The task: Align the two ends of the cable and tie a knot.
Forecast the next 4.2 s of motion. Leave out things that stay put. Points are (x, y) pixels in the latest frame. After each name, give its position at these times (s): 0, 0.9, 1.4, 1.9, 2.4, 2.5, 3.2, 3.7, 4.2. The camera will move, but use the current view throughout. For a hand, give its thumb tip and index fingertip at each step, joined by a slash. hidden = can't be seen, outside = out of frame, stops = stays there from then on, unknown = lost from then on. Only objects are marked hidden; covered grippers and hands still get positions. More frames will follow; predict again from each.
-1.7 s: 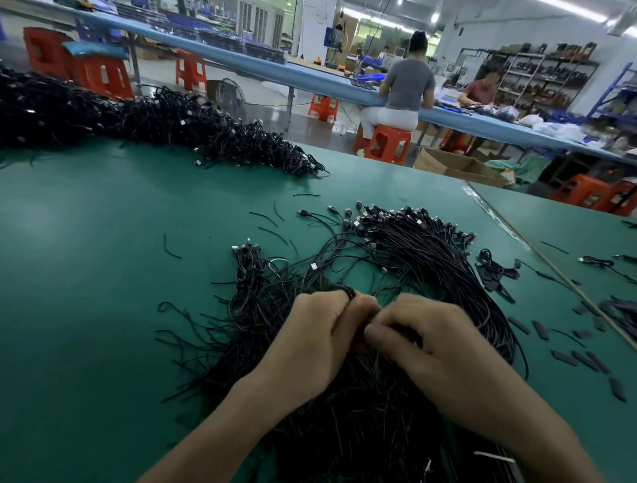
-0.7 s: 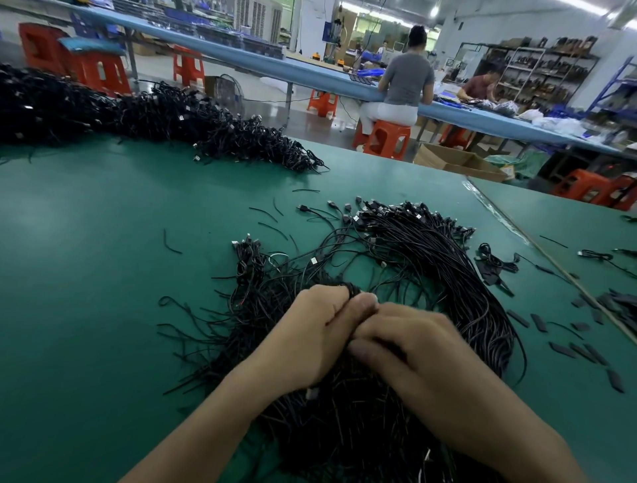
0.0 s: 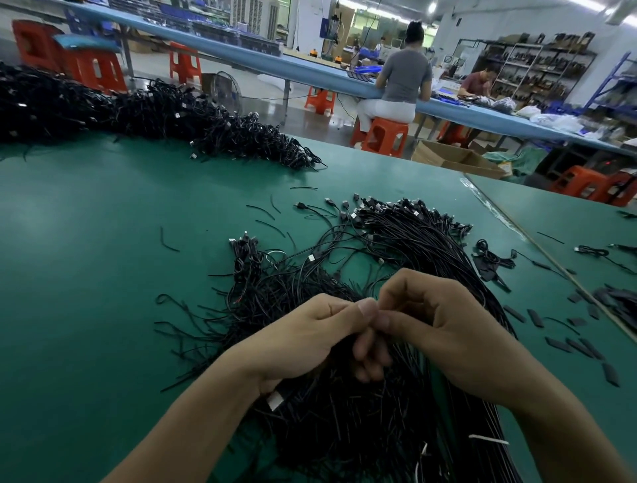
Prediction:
black USB cable: (340, 354) (299, 260) (297, 267) (342, 307) (332, 299) (328, 293) (322, 277) (317, 347) (357, 335)
black twist tie: hidden hidden (378, 329) (320, 277) (295, 281) (292, 274) (313, 280) (329, 302) (346, 325)
left hand: (378, 299)/(368, 354) (288, 230)/(315, 302) (281, 233)/(303, 291) (342, 268)/(376, 266) (322, 250)/(365, 247) (316, 249)/(362, 267) (302, 233)/(357, 261) (340, 322)/(327, 342) (378, 390)/(364, 377)
right hand: (367, 314)/(377, 319) (355, 327)/(378, 346) (374, 325)/(379, 336) (352, 297)/(330, 280) (338, 298)/(331, 292) (333, 306)/(324, 299) (337, 297)/(326, 301) (348, 329)/(333, 334) (335, 339)/(329, 312)

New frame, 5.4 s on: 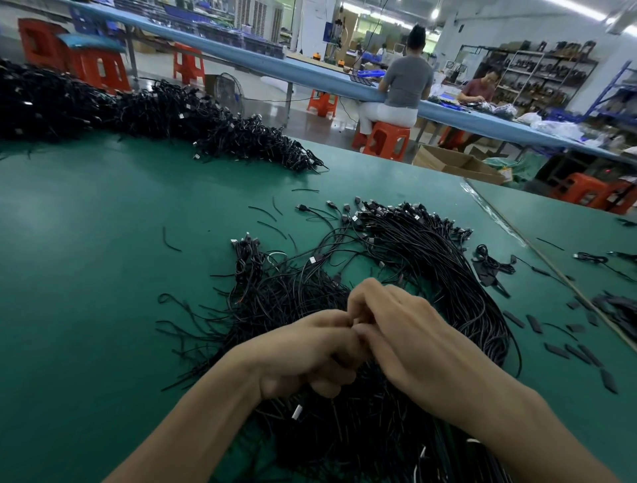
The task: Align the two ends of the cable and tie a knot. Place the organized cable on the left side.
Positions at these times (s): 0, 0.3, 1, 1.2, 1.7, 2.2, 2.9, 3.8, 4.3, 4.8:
black USB cable: (356, 334) (372, 311) (356, 294) (380, 316) (351, 295) (377, 286) (376, 297) (256, 263) (250, 265) (250, 265)
black USB cable: hidden hidden hidden hidden hidden hidden hidden (401, 330) (368, 277) (350, 251)
black twist tie: (369, 310) (374, 306) (361, 303) (358, 306) (352, 312) (375, 299) (368, 311) hidden hidden hidden
left hand: (364, 354)/(361, 342) (381, 315)/(383, 312) (333, 260)/(366, 249) (386, 308)/(374, 289) (333, 270)/(338, 268) (384, 308)/(349, 299) (371, 320)/(370, 297) (256, 255)/(259, 255) (369, 297)/(366, 268) (255, 196)/(267, 209)
right hand: (353, 325)/(354, 327) (375, 295)/(391, 300) (361, 307)/(396, 316) (378, 300)/(413, 306) (357, 317)/(392, 324) (380, 292)/(421, 307) (363, 326)/(409, 336) (404, 333)/(407, 335) (374, 271)/(367, 293) (449, 258)/(472, 296)

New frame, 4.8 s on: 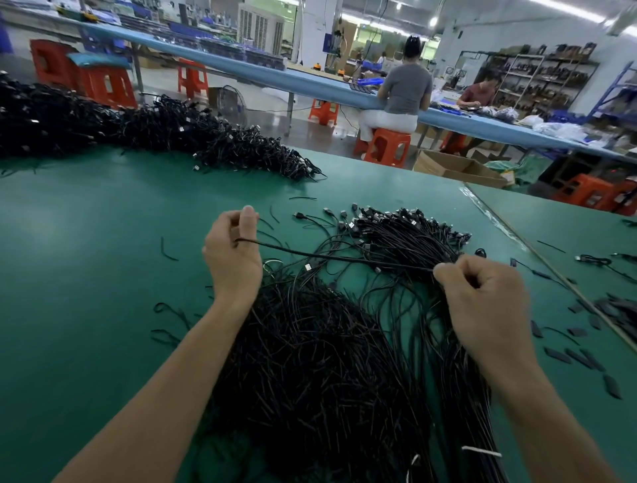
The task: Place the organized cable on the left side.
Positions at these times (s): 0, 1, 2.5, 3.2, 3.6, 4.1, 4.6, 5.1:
black USB cable: (338, 258) (347, 301) (337, 326) (312, 300) (315, 347) (319, 323) (320, 313) (289, 278)
left hand: (246, 206)/(258, 219) (346, 295)/(331, 362) (351, 288)/(356, 343) (324, 271)/(344, 287) (353, 294)/(323, 345) (331, 297)/(349, 332) (324, 266)/(330, 331) (283, 246)/(291, 303)
right hand: (436, 263)/(457, 302) (358, 281)/(352, 306) (338, 314)/(347, 324) (312, 345)/(309, 355) (347, 326)/(354, 326) (319, 311)/(332, 317) (341, 284)/(348, 299) (351, 350)/(359, 360)

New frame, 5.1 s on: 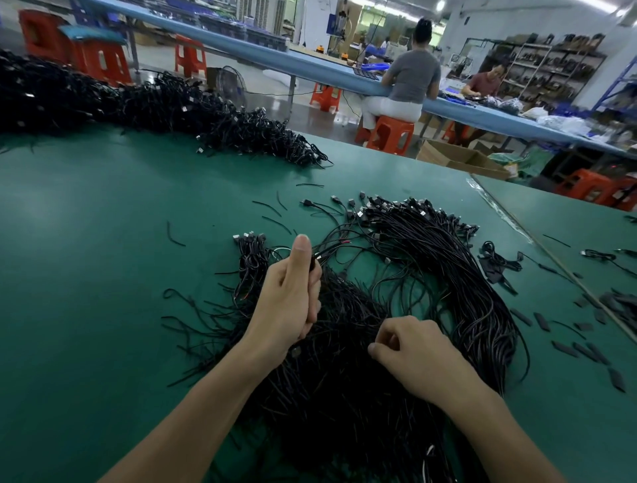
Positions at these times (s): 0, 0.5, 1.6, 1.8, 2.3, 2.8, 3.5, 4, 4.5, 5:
black USB cable: (312, 267) (310, 273) (349, 311) (314, 288) (300, 270) (344, 307) (342, 288) (342, 286) (331, 277) (328, 329)
black twist tie: hidden hidden hidden hidden (357, 323) (360, 296) (350, 283) (311, 275) (329, 287) hidden
left hand: (306, 233)/(314, 293) (296, 230)/(330, 285) (363, 289)/(365, 336) (333, 255)/(322, 300) (294, 235)/(293, 289) (353, 275)/(372, 283) (336, 241)/(372, 233) (328, 241)/(383, 254) (323, 234)/(353, 294) (358, 274)/(341, 330)
right hand: (367, 341)/(375, 351) (371, 324)/(375, 333) (383, 277)/(383, 289) (362, 320)/(358, 351) (356, 322)/(358, 334) (351, 281)/(345, 276) (363, 274)/(359, 280) (353, 297)/(342, 283) (340, 297)/(335, 298) (342, 314)/(340, 320)

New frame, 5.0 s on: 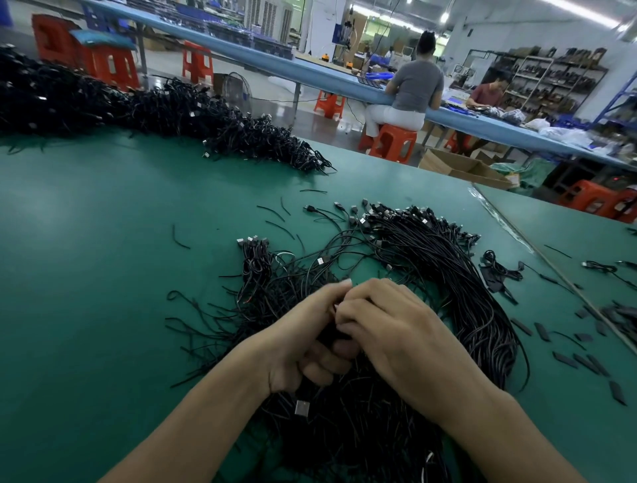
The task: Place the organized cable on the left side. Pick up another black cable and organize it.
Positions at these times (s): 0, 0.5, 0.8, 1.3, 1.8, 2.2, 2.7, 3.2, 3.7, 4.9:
black USB cable: (330, 334) (355, 338) (355, 340) (356, 309) (365, 291) (373, 292) (376, 284) (355, 300) (368, 295) (270, 258)
black twist tie: hidden hidden hidden (363, 301) (372, 297) (379, 293) (375, 285) (356, 303) (366, 296) hidden
left hand: (361, 280)/(343, 334) (376, 382)/(357, 375) (373, 375)/(368, 363) (378, 316)/(383, 300) (370, 283)/(380, 287) (362, 269)/(378, 268) (371, 296)/(347, 285) (344, 262)/(349, 274) (367, 300)/(356, 291) (278, 258)/(275, 254)
right hand: (345, 319)/(342, 325) (342, 336)/(336, 315) (342, 329)/(346, 329) (368, 299)/(369, 305) (373, 277)/(368, 281) (372, 295)/(361, 311) (383, 287)/(375, 291) (359, 303)/(357, 309) (372, 294)/(362, 302) (404, 328)/(415, 327)

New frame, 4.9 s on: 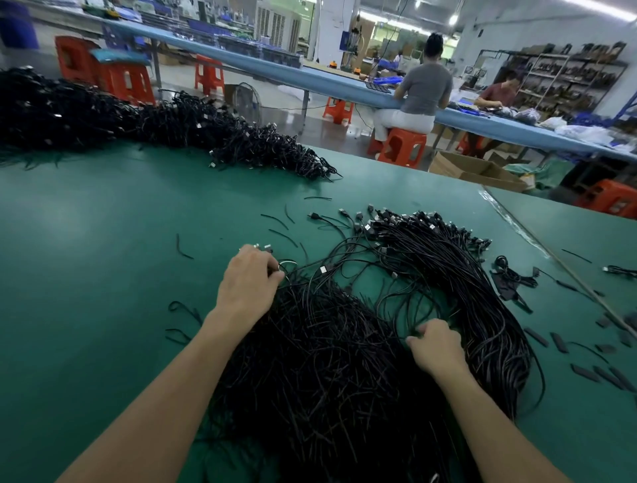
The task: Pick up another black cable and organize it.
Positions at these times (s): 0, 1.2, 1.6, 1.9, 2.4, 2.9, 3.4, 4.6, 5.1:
black USB cable: (267, 269) (269, 283) hidden hidden hidden hidden hidden hidden hidden
black USB cable: (412, 337) (365, 289) (387, 253) (384, 272) (404, 253) (331, 317) (334, 311) (358, 328) (335, 310)
left hand: (278, 268)/(276, 264) (353, 247)/(362, 254) (323, 196)/(321, 228) (383, 248)/(355, 274) (385, 279)/(357, 300) (329, 247)/(363, 237) (334, 268)/(359, 270) (372, 284)/(363, 350) (330, 248)/(370, 257)
right hand: (410, 339)/(421, 338) (391, 293)/(407, 335) (488, 272)/(484, 307) (401, 281)/(377, 273) (493, 248)/(465, 260) (347, 322)/(345, 335) (342, 326)/(347, 348) (363, 307)/(370, 315) (341, 324)/(337, 349)

